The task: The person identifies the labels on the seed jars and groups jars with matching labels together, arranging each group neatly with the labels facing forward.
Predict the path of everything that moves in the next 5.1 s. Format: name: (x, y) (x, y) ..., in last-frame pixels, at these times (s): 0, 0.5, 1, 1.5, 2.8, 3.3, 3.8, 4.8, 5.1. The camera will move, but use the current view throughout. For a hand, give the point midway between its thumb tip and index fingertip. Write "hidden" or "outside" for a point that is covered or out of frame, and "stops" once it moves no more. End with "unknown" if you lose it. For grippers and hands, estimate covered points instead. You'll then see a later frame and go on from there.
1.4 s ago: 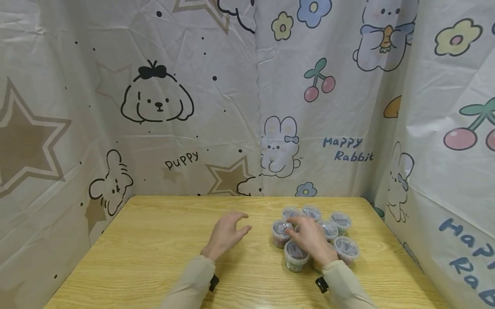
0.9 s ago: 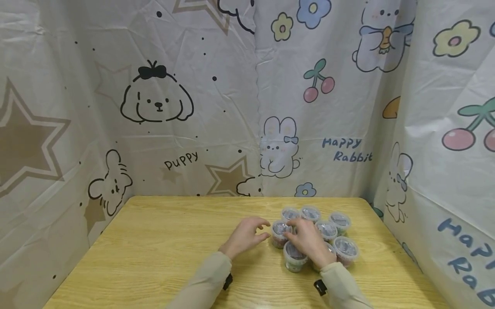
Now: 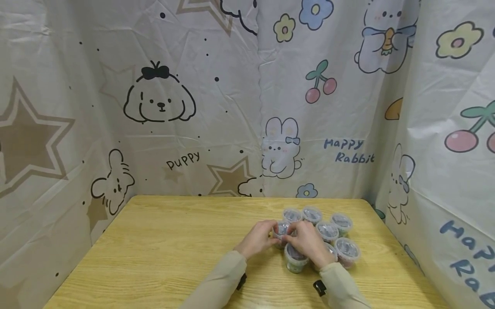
seed jar with purple label: (282, 233) (279, 231) (268, 226) (264, 223) (246, 219) (236, 221) (226, 221) (216, 218) (216, 220)
left hand: (278, 236) (274, 235) (264, 230) (261, 219) (244, 221) (234, 224) (226, 223) (213, 209) (214, 215)
right hand: (283, 235) (279, 234) (270, 230) (268, 227) (254, 216) (243, 217) (235, 218) (222, 215) (220, 219)

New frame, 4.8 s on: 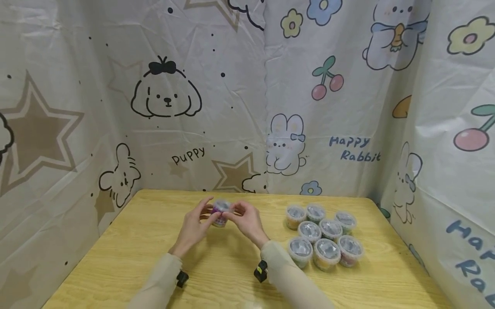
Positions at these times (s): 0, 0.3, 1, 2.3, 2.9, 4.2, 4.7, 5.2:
seed jar with purple label: (220, 213) (220, 215) (211, 212) (201, 212) stops
left hand: (217, 204) (218, 210) (210, 212) (198, 214) (198, 211) (228, 208) (248, 216) (266, 222)
right hand: (227, 211) (224, 214) (215, 211) (210, 212) (212, 213) (250, 217) (272, 219) (292, 226)

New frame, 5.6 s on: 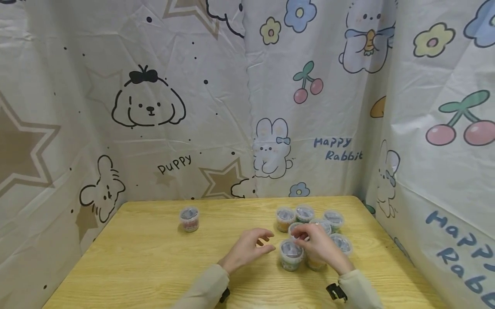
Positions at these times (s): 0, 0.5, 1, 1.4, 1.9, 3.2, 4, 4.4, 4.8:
seed jar with green label: (291, 255) (290, 255) (290, 254) (285, 253) (273, 242) (254, 228) (241, 222) (237, 220) (233, 221)
left hand: (274, 239) (284, 249) (284, 256) (280, 254) (269, 247) (251, 224) (241, 225) (236, 223) (233, 224)
right hand: (291, 235) (292, 251) (296, 257) (290, 256) (279, 247) (260, 229) (249, 220) (245, 220) (241, 221)

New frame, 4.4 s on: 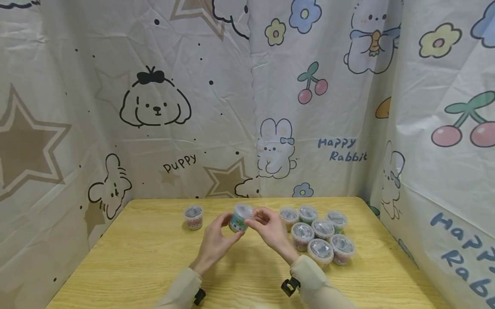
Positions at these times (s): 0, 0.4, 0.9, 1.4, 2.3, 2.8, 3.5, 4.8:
seed jar with green label: (241, 218) (237, 220) (223, 227) (213, 232) (197, 237) (190, 236) stops
left hand: (240, 222) (236, 222) (219, 220) (209, 230) (193, 238) (186, 236) (184, 237) (189, 225)
right hand: (248, 218) (244, 220) (230, 226) (219, 232) (202, 237) (195, 236) (193, 236) (208, 230)

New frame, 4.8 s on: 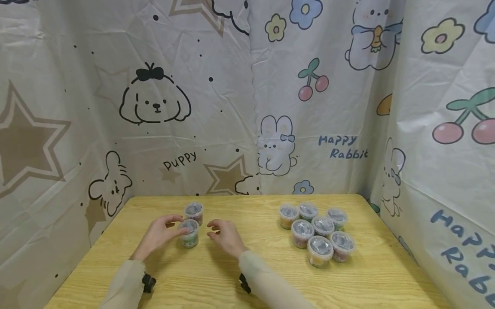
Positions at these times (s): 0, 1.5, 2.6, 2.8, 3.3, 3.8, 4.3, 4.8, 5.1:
seed jar with orange label: (319, 251) (319, 251) (319, 251) (319, 251) (320, 252) (317, 252) (310, 250) (294, 241) (287, 233)
left hand: (189, 223) (247, 225) (289, 239) (296, 239) (309, 247) (309, 252) (303, 247) (289, 237) (282, 227)
right hand: (208, 227) (265, 222) (313, 232) (318, 236) (316, 250) (311, 252) (309, 252) (297, 244) (291, 236)

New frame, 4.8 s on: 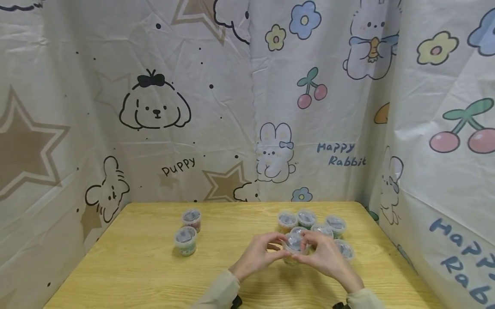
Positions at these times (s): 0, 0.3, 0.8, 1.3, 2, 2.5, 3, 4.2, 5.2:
seed jar with orange label: (294, 248) (286, 240) (275, 233) (264, 233) (260, 229) (253, 230) (244, 233) (213, 243) (186, 260)
left hand: (289, 244) (281, 234) (269, 231) (263, 234) (257, 230) (252, 231) (238, 228) (207, 246) (178, 260)
right hand: (297, 251) (290, 244) (282, 235) (275, 234) (268, 230) (261, 230) (252, 233) (218, 243) (192, 260)

